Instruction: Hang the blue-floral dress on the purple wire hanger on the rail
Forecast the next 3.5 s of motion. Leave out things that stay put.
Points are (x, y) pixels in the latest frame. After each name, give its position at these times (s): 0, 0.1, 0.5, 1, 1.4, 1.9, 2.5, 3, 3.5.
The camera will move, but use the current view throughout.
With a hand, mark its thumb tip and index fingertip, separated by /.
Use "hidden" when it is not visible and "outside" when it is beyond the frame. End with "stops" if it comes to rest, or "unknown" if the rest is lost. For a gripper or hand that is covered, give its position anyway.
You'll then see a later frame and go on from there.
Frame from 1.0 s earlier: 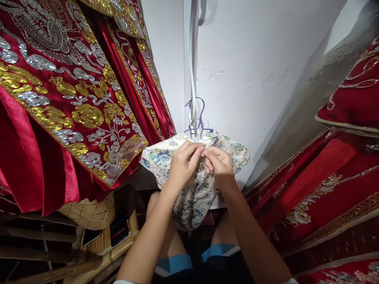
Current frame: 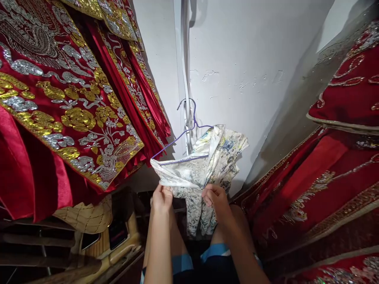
blue-floral white dress: (204, 175) (205, 175) (204, 201) (200, 227) (190, 196) (192, 194) (197, 190) (212, 184) (198, 185)
purple wire hanger: (189, 140) (189, 140) (189, 140) (189, 140) (189, 140) (201, 144) (197, 142) (196, 137) (193, 139)
right hand: (202, 192)/(204, 199) (210, 193)/(212, 201) (209, 204)/(213, 214) (197, 211)/(199, 212) (203, 156)/(198, 148) (219, 165)/(220, 168) (234, 167)/(238, 139) (247, 143)/(242, 149) (247, 145)/(235, 149)

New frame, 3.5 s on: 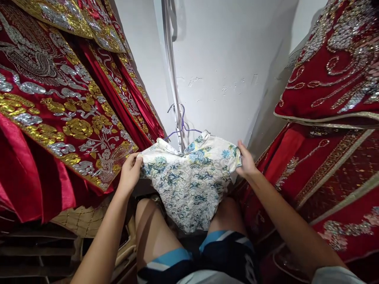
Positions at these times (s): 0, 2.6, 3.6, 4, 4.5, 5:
blue-floral white dress: (191, 180) (172, 179) (175, 170) (174, 166) (177, 165) (180, 169)
purple wire hanger: (184, 139) (177, 134) stops
left hand: (143, 156)/(144, 153) (160, 207)/(164, 204) (190, 196)/(191, 199) (185, 189)/(185, 192) (176, 141)/(178, 142) unknown
right hand: (230, 141)/(221, 146) (199, 192)/(204, 206) (186, 161)/(184, 170) (182, 141)/(177, 150) (181, 148)/(180, 157) (181, 187)/(183, 194)

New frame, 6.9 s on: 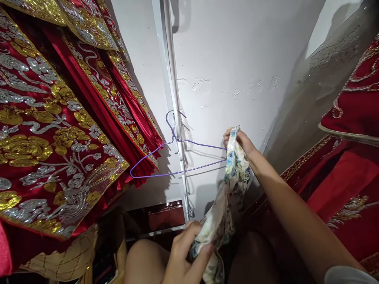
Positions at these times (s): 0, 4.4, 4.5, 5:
blue-floral white dress: (224, 207) (180, 206) (183, 204) (168, 204)
purple wire hanger: (179, 155) (179, 164) (183, 164) (184, 159)
left hand: (210, 242)/(210, 242) (160, 230)/(149, 214) (167, 232)/(158, 216) (172, 229)/(163, 216)
right hand: (230, 131)/(229, 137) (247, 153)/(240, 155) (253, 164)/(243, 165) (187, 212)/(190, 226)

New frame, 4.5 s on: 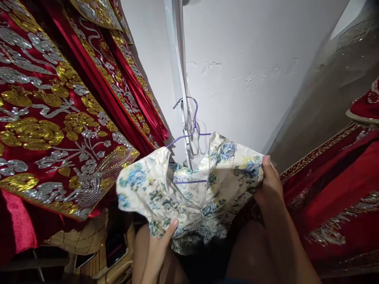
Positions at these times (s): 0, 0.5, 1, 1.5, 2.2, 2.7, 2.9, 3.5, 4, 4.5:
blue-floral white dress: (189, 193) (174, 193) (187, 185) (195, 190) (193, 186) (196, 184) (198, 198) (211, 248) (192, 216) (183, 199)
purple wire hanger: (191, 154) (192, 148) (192, 148) (192, 148) (192, 148) (192, 148) (192, 148) (192, 148) (192, 148) (199, 151)
left hand: (173, 218)/(164, 204) (178, 216)/(169, 204) (201, 216)/(199, 208) (198, 212)/(200, 222) (169, 146)/(172, 149) unknown
right hand: (263, 155)/(251, 157) (193, 200)/(196, 213) (202, 216)/(196, 224) (199, 153)/(194, 160) (196, 172)/(194, 179) (197, 210)/(195, 219) (206, 218)/(207, 230) (217, 227)/(206, 236) (215, 168)/(207, 163) (215, 167)/(221, 171)

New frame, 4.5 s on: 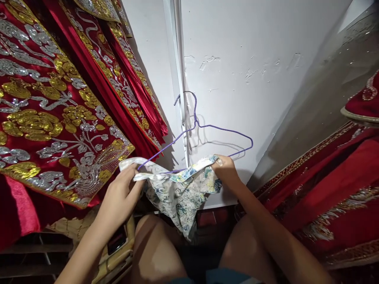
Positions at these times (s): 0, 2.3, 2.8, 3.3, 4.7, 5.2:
blue-floral white dress: (179, 192) (129, 215) (162, 200) (178, 192) (181, 184) (182, 185)
purple wire hanger: (195, 146) hidden hidden (178, 143) stops
right hand: (212, 162)/(217, 166) (272, 269)/(230, 243) (250, 225)/(228, 233) (197, 211)/(199, 227) (197, 156)/(196, 162) (195, 177)/(200, 183)

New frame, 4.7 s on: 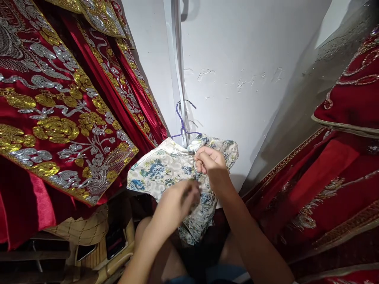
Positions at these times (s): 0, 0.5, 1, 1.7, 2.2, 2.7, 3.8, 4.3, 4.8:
blue-floral white dress: (184, 180) (184, 181) (191, 184) (213, 204) (203, 224) (186, 203) (192, 184) (185, 189) (191, 192)
left hand: (192, 193)/(197, 189) (169, 149)/(169, 151) (136, 185)/(137, 175) (217, 213)/(219, 212) (193, 228)/(188, 235) unknown
right hand: (197, 155)/(196, 161) (195, 175)/(200, 180) (198, 209)/(202, 215) (218, 198)/(200, 208) (210, 206)/(210, 205) (195, 158)/(193, 154) (237, 152)/(233, 135) (235, 136)/(224, 144) (250, 154)/(236, 156)

